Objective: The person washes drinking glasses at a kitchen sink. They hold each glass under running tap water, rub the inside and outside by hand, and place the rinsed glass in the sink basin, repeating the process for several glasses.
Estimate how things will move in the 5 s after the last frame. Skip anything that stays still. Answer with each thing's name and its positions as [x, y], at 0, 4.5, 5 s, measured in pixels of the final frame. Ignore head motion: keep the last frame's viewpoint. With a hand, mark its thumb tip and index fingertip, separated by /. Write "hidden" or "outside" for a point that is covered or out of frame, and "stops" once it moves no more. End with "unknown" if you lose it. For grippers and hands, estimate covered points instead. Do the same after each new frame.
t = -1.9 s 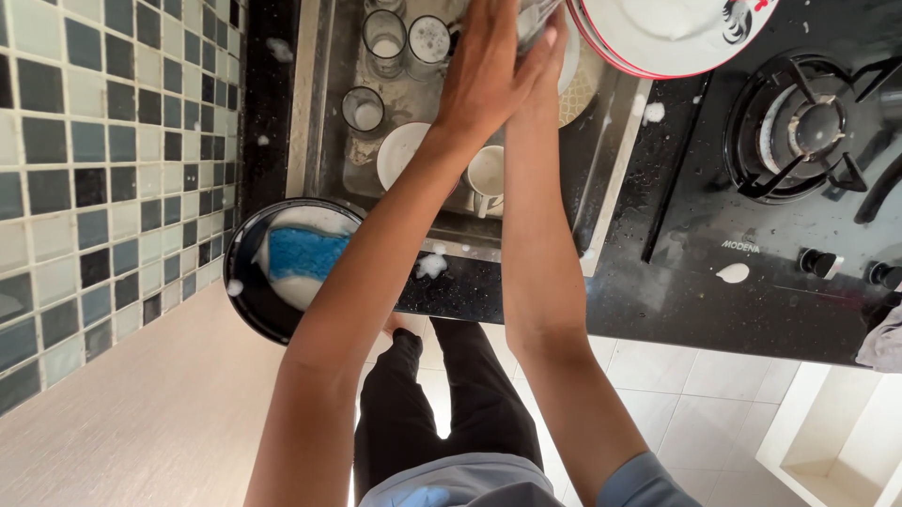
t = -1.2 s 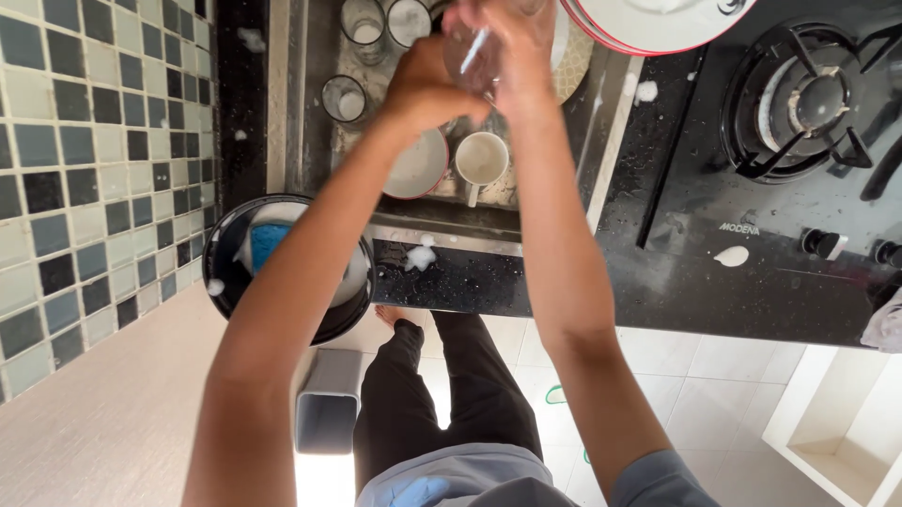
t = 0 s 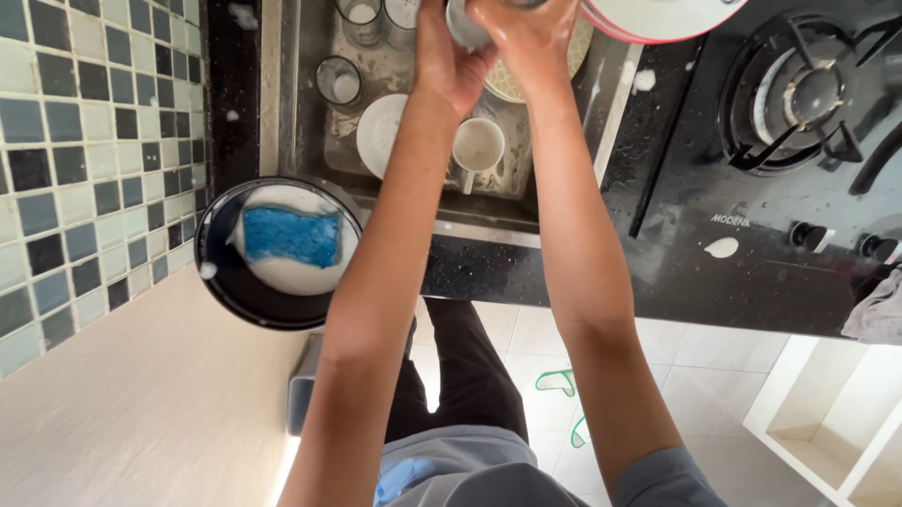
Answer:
clear drinking glass: [479, 17] [455, 21] [453, 21]
right hand: outside [447, 57]/[427, 33] [455, 55]/[425, 32]

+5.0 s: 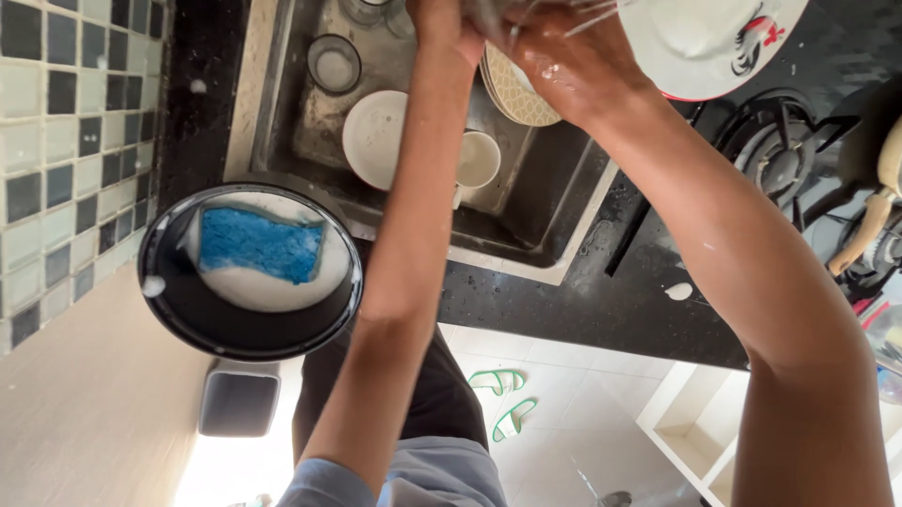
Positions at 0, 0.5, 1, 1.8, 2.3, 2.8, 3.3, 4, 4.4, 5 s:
clear drinking glass: [510, 11] [492, 9] [514, 14] [539, 112] [552, 149] [580, 117] [551, 164] [599, 38] [599, 20] [550, 104]
right hand: [504, 50]/[477, 17] [528, 39]/[496, 22] [547, 40]/outside [573, 81]/[560, 62] [576, 135]/[557, 123] [624, 160]/[600, 145] [567, 103]/[546, 96] [560, 57]/[625, 16] [560, 42]/outside [614, 70]/[560, 54]

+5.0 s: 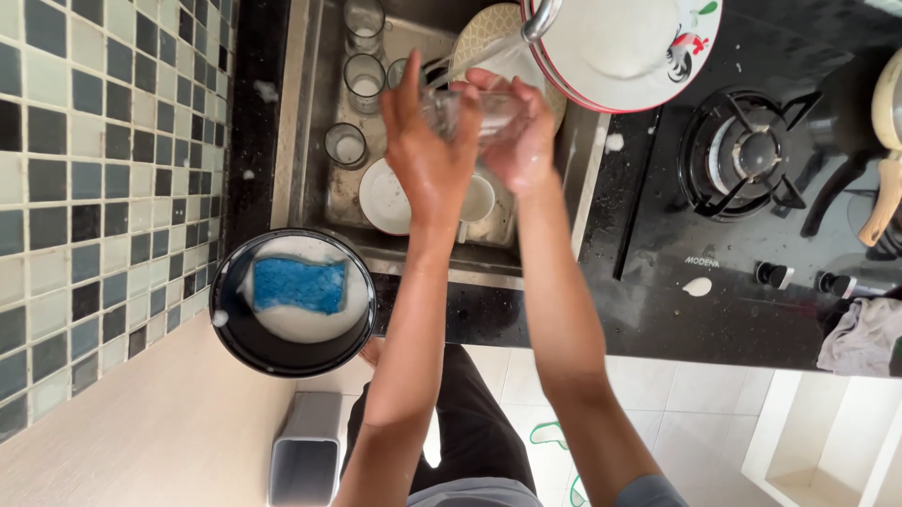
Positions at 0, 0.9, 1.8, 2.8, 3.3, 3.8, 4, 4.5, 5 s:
clear drinking glass: [474, 115] [449, 165] [532, 268] hidden hidden hidden hidden hidden hidden
clear drinking glass: [347, 146] [347, 146] [347, 146] [347, 146] [347, 146] [347, 146] [347, 146] [352, 125] [450, 53]
left hand: [467, 96]/[414, 55] [478, 149]/[456, 106] [555, 239]/[561, 205] unknown
right hand: [518, 82]/[477, 82] [474, 124]/[469, 122] [540, 148]/[488, 131] [398, 203]/[397, 190] [431, 218]/[424, 203] [390, 170]/[386, 162] [347, 154]/[346, 131] [354, 135]/[365, 131] [505, 48]/[465, 40]

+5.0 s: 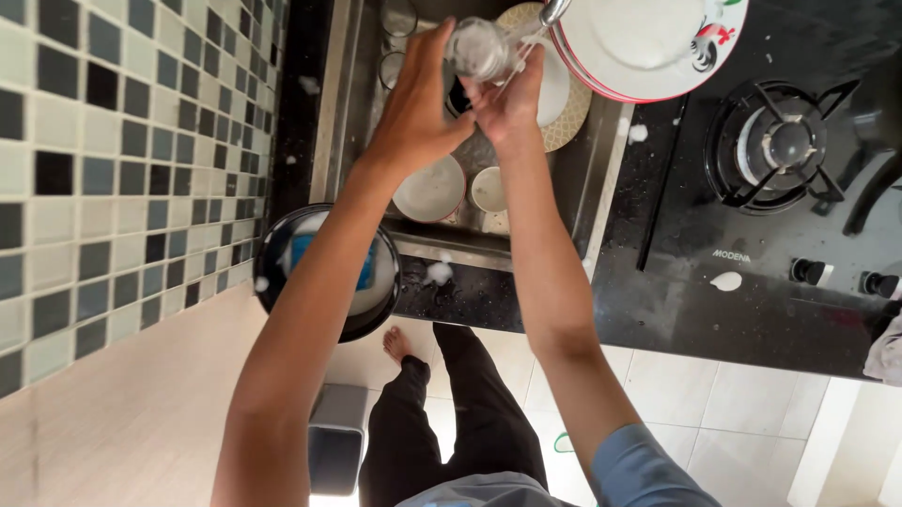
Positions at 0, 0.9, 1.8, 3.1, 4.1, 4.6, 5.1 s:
clear drinking glass: [482, 51] [480, 66] [500, 55] [489, 69] [497, 66] stops
left hand: [466, 110]/[448, 16] [471, 129]/[454, 95] [498, 121]/[483, 79] [445, 120]/[445, 66] [435, 104]/[458, 37] [462, 122]/[463, 70] [470, 125]/[471, 61]
right hand: [532, 45]/[496, 39] [461, 50]/[469, 38] [473, 53]/[491, 36] [547, 56]/[533, 53] [539, 48]/[506, 43] [499, 49]/[520, 34] [502, 51]/[518, 43]

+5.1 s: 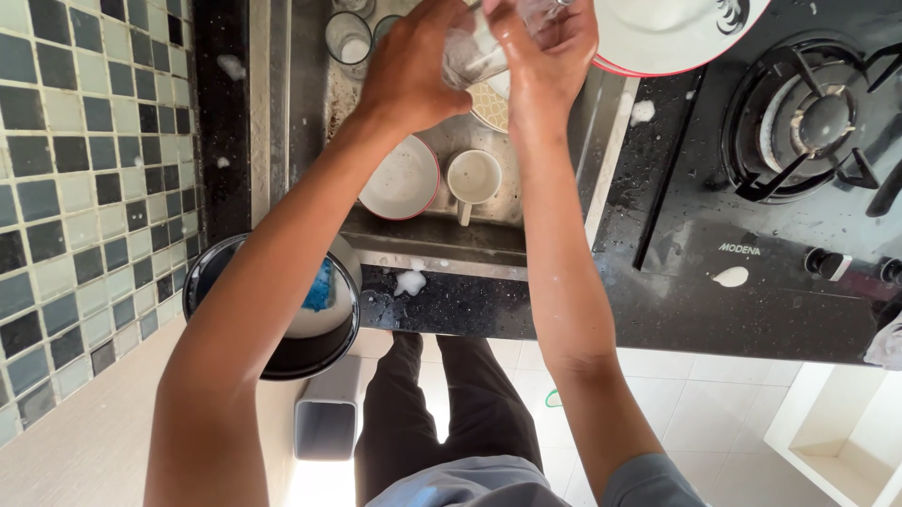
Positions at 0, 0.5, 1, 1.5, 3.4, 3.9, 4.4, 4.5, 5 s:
clear drinking glass: [496, 39] [494, 47] [457, 39] [507, 9] [482, 25] [487, 31] [487, 29] [476, 34] [494, 42]
left hand: [461, 99]/[463, 17] [436, 88]/[440, 17] [422, 64]/outside outside unknown
right hand: [502, 9]/outside outside [433, 91]/[436, 48] [499, 60]/[504, 55] [496, 69]/[448, 44] [491, 77]/[457, 58] [497, 74]/[455, 55] [485, 79]/[451, 60] [508, 92]/[479, 73]

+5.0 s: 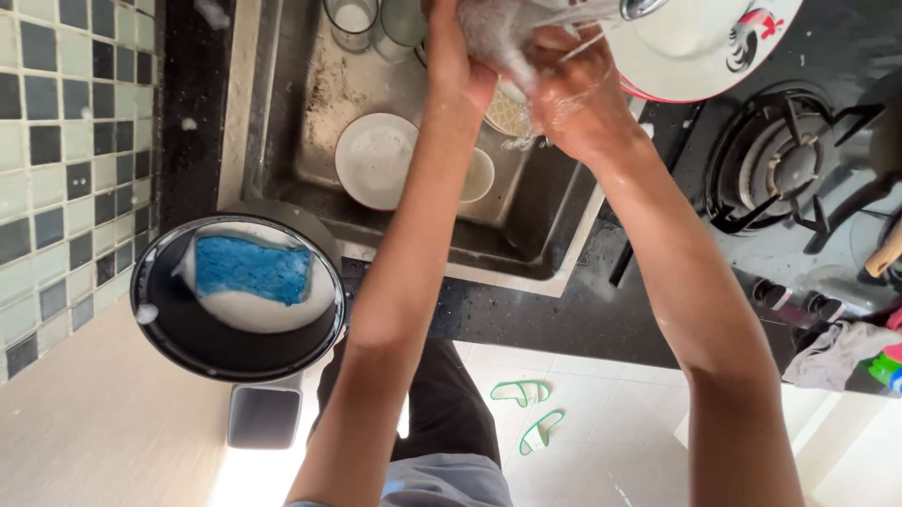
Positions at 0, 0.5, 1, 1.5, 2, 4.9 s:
clear drinking glass: [510, 28] [510, 17] [526, 22] [544, 95] [523, 166] hidden
left hand: outside [546, 44]/[523, 0] [561, 29]/outside [589, 100]/[562, 34] [561, 162]/[525, 103] unknown
right hand: [524, 84]/[498, 59] [576, 33]/[549, 37] [576, 36]/[549, 57] [538, 29]/[512, 11] [555, 53]/[512, 35] [457, 213]/[444, 205]

